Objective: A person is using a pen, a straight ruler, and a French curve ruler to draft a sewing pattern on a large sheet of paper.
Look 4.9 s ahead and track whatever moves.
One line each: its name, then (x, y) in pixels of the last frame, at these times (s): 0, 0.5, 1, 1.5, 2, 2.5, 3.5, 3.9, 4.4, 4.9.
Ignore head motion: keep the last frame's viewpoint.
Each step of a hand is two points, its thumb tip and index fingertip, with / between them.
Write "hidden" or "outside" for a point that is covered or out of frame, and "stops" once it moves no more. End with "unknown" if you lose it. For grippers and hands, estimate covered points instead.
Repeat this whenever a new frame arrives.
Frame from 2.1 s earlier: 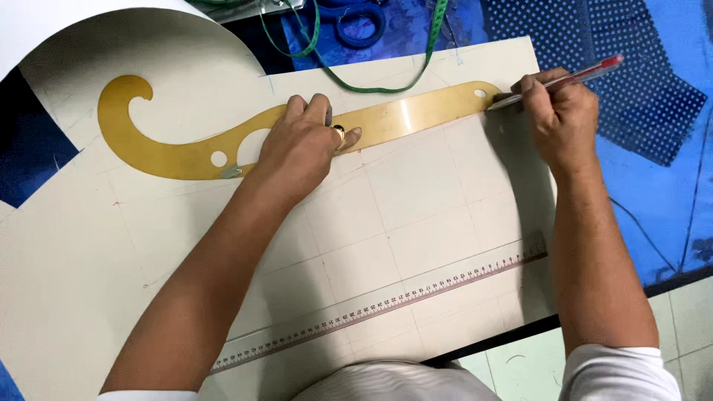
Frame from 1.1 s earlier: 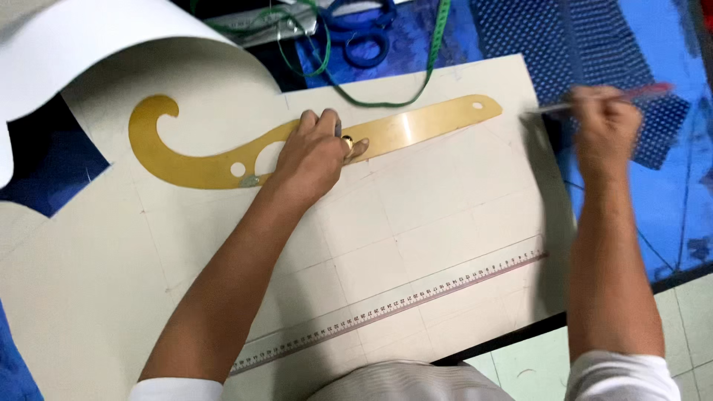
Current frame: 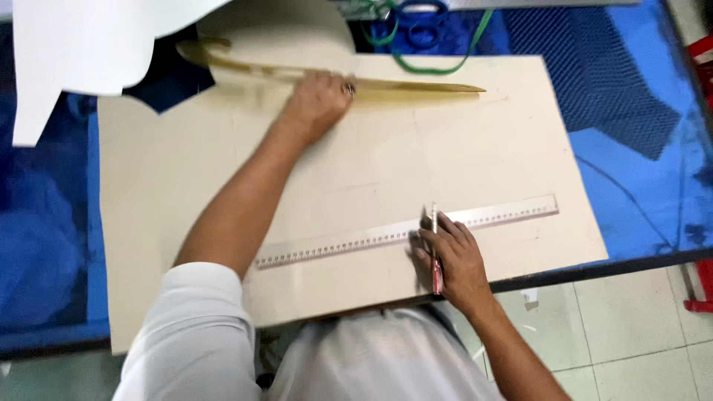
yellow French curve ruler: (317, 78) (223, 178) (357, 250) (353, 167) (396, 115) stops
clear straight ruler: (407, 232) (452, 159) (501, 137) (501, 137) (480, 99) (518, 84) (517, 375) outside outside outside
red and clear pen: (436, 251) (489, 166) (512, 245) (515, 198) (540, 110) (592, 92) (508, 196) (491, 169) (510, 196) (483, 218)
left hand: (341, 84)/(344, 83) (250, 140)/(233, 132) (326, 271)/(303, 279) (345, 254)/(327, 246) (375, 259)/(374, 243) (430, 217)/(406, 200) (484, 355)/(465, 373) (476, 316)/(445, 299) (453, 311)/(426, 299) (451, 310)/(425, 298)
right hand: (417, 249)/(422, 230) (466, 167)/(479, 153) (491, 295)/(502, 266) (475, 195)/(497, 191) (511, 119)/(524, 107) (559, 103)/(586, 91) (506, 237)/(511, 217) (495, 183)/(466, 173) (476, 213)/(468, 204) (451, 233)/(458, 226)

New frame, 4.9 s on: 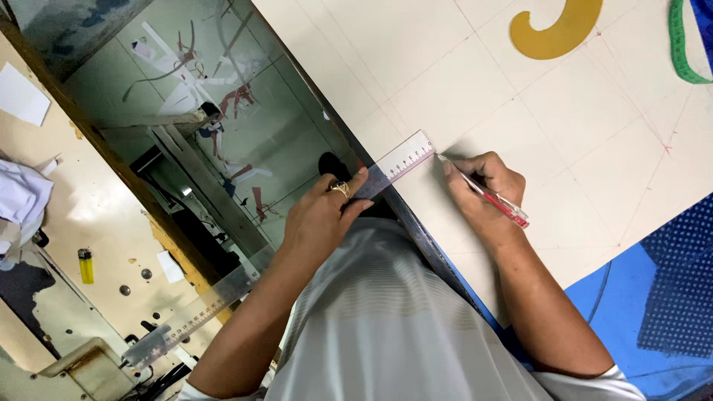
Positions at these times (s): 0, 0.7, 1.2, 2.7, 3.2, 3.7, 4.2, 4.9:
yellow French curve ruler: (570, 25) (570, 25) (570, 25) (570, 25) outside outside (403, 74) (409, 138)
clear straight ruler: (276, 254) (276, 253) (274, 255) (602, 87) (658, 105) (602, 93) (597, 125) (597, 125)
red and clear pen: (482, 190) (480, 191) (458, 205) (595, 262) (646, 207) (604, 166) (477, 198) (396, 223)
left hand: (365, 200)/(364, 170) (365, 202)/(364, 170) (364, 198)/(363, 170) (530, 29)/(541, 37) unknown
right hand: (447, 165)/(459, 169) (449, 162)/(459, 168) (425, 179)/(434, 179) (576, 212)/(593, 231) (630, 161)/(662, 191) (618, 129)/(637, 143) (499, 171)/(505, 175) (412, 193)/(399, 211)

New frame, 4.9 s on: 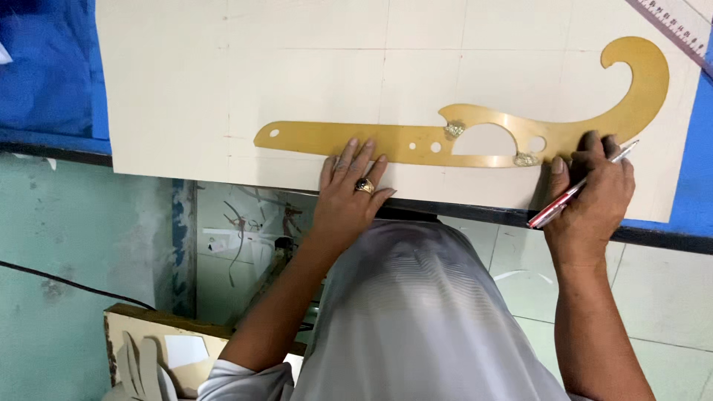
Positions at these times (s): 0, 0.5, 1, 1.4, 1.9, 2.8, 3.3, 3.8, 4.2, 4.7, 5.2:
yellow French curve ruler: (468, 136) (520, 159) (526, 116) (474, 135) (466, 147) (523, 116) (523, 115) (491, 131) (476, 138) (483, 135) (535, 112)
red and clear pen: (583, 185) (620, 209) (573, 123) (513, 150) (513, 160) (452, 182) (456, 184) (459, 186) (462, 185) (464, 184) (461, 189)
left hand: (394, 188)/(384, 160) (391, 157)/(392, 148) (389, 194)/(415, 171) (366, 202)/(394, 178) (365, 214)/(391, 186) (363, 213)/(392, 190) (365, 204)/(393, 185) (368, 200)/(394, 181) (368, 200)/(396, 181) (375, 197)/(392, 183) (395, 198)/(480, 146)
right hand: (552, 158)/(563, 173) (601, 175)/(625, 169) (543, 99)/(583, 87) (490, 125)/(518, 126) (490, 132)/(515, 134) (438, 156)/(459, 158) (445, 158)/(463, 159) (452, 160)/(478, 150) (453, 163)/(465, 163) (454, 162)/(465, 163) (461, 162)/(469, 164)

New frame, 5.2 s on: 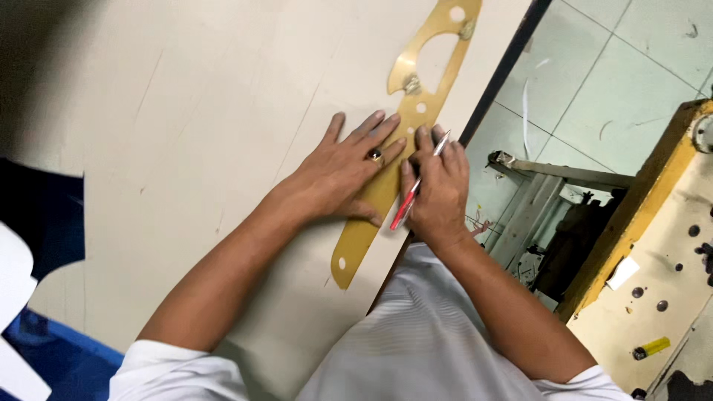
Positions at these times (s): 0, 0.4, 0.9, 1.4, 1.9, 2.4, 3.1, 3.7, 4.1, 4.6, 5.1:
yellow French curve ruler: (423, 89) (425, 87) (423, 89) (419, 94) (417, 112) (426, 87) (457, 16) outside stops
red and clear pen: (420, 180) (422, 181) (509, 94) (439, 214) (373, 339) (450, 208) (473, 110) (473, 119) (461, 141) stops
left hand: (378, 225)/(407, 140) (378, 226)/(404, 153) (380, 226)/(401, 151) (379, 225)/(405, 146) (379, 227)/(409, 144) (400, 188)/(414, 133) (454, 73)/(464, 26) (459, 48)/(475, 1) (459, 53)/outside (459, 56)/outside (458, 57)/outside
right hand: (403, 161)/(411, 158) (406, 159)/(414, 156) (481, 77)/(471, 72) (420, 192)/(410, 181) (352, 313)/(363, 317) (422, 186)/(427, 173) (448, 97)/(457, 87) (440, 109)/(456, 99) (427, 128)/(450, 125) (433, 125)/(450, 126) (433, 127)/(450, 127)

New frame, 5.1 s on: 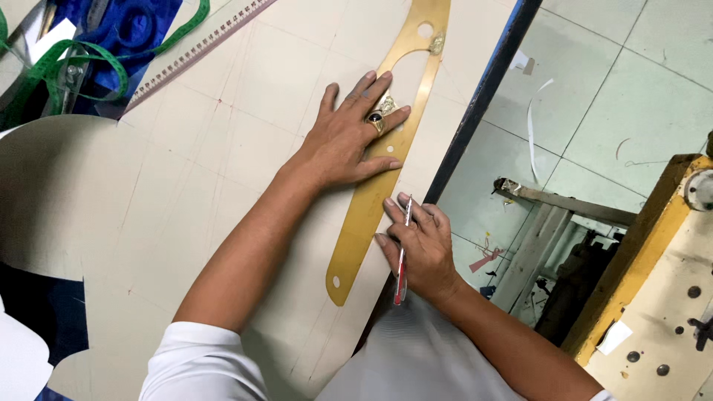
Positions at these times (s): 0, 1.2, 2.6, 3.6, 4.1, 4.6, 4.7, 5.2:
yellow French curve ruler: (402, 108) (403, 112) (404, 113) (406, 108) (378, 16) (394, 113) (394, 115) (395, 126)
red and clear pen: (403, 251) (404, 250) (407, 249) (423, 250) (474, 107) (478, 68) (466, 71) (443, 186)
left hand: (397, 166)/(407, 110) (398, 168)/(411, 117) (404, 167)/(414, 114) (404, 68)/(391, 40) (277, 36)/(305, 54) (353, 173)/(344, 136) (360, 180)/(349, 137) (388, 210)/(396, 173)
right hand: (377, 232)/(391, 235) (379, 230)/(390, 233) (382, 228)/(394, 234) (388, 236)/(409, 234) (468, 47)/(470, 79) (441, 40)/(472, 51) (435, 47)/(466, 58) (421, 158)/(428, 158)

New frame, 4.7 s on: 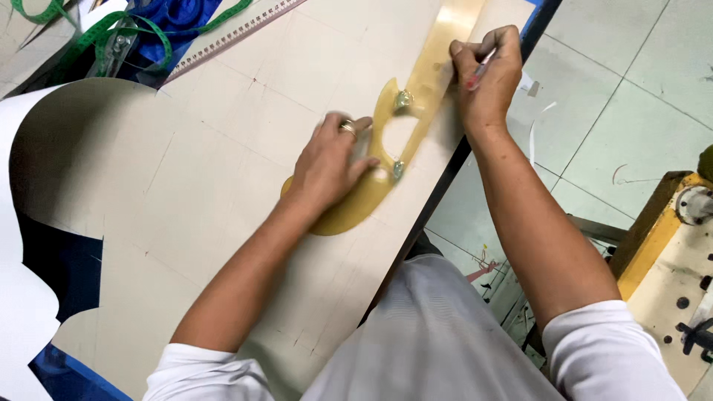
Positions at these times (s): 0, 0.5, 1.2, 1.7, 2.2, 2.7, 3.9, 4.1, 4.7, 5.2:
yellow French curve ruler: (414, 102) (414, 114) (413, 122) (411, 130) (411, 131) (417, 130) (409, 143) (408, 145) (400, 154) (357, 128)
red and clear pen: (483, 67) (456, 168) (416, 246) (414, 248) (415, 235) (416, 234) (421, 248) (431, 241) (433, 217) (394, 167)
left hand: (377, 161)/(371, 121) (401, 190)/(411, 158) (405, 167)/(418, 134) (401, 179)/(415, 145) (412, 148)/(421, 113) (422, 141)/(439, 112) (412, 157)/(431, 130) (412, 157)/(431, 129) (379, 238)/(386, 197) (320, 163)/(339, 151)
right hand: (457, 44)/(484, 55) (437, 142)/(444, 142) (391, 223)/(406, 227) (390, 225)/(406, 231) (393, 213)/(407, 214) (395, 212)/(410, 219) (395, 226)/(412, 225) (416, 216)/(422, 219) (412, 199)/(420, 199) (381, 147)/(377, 136)

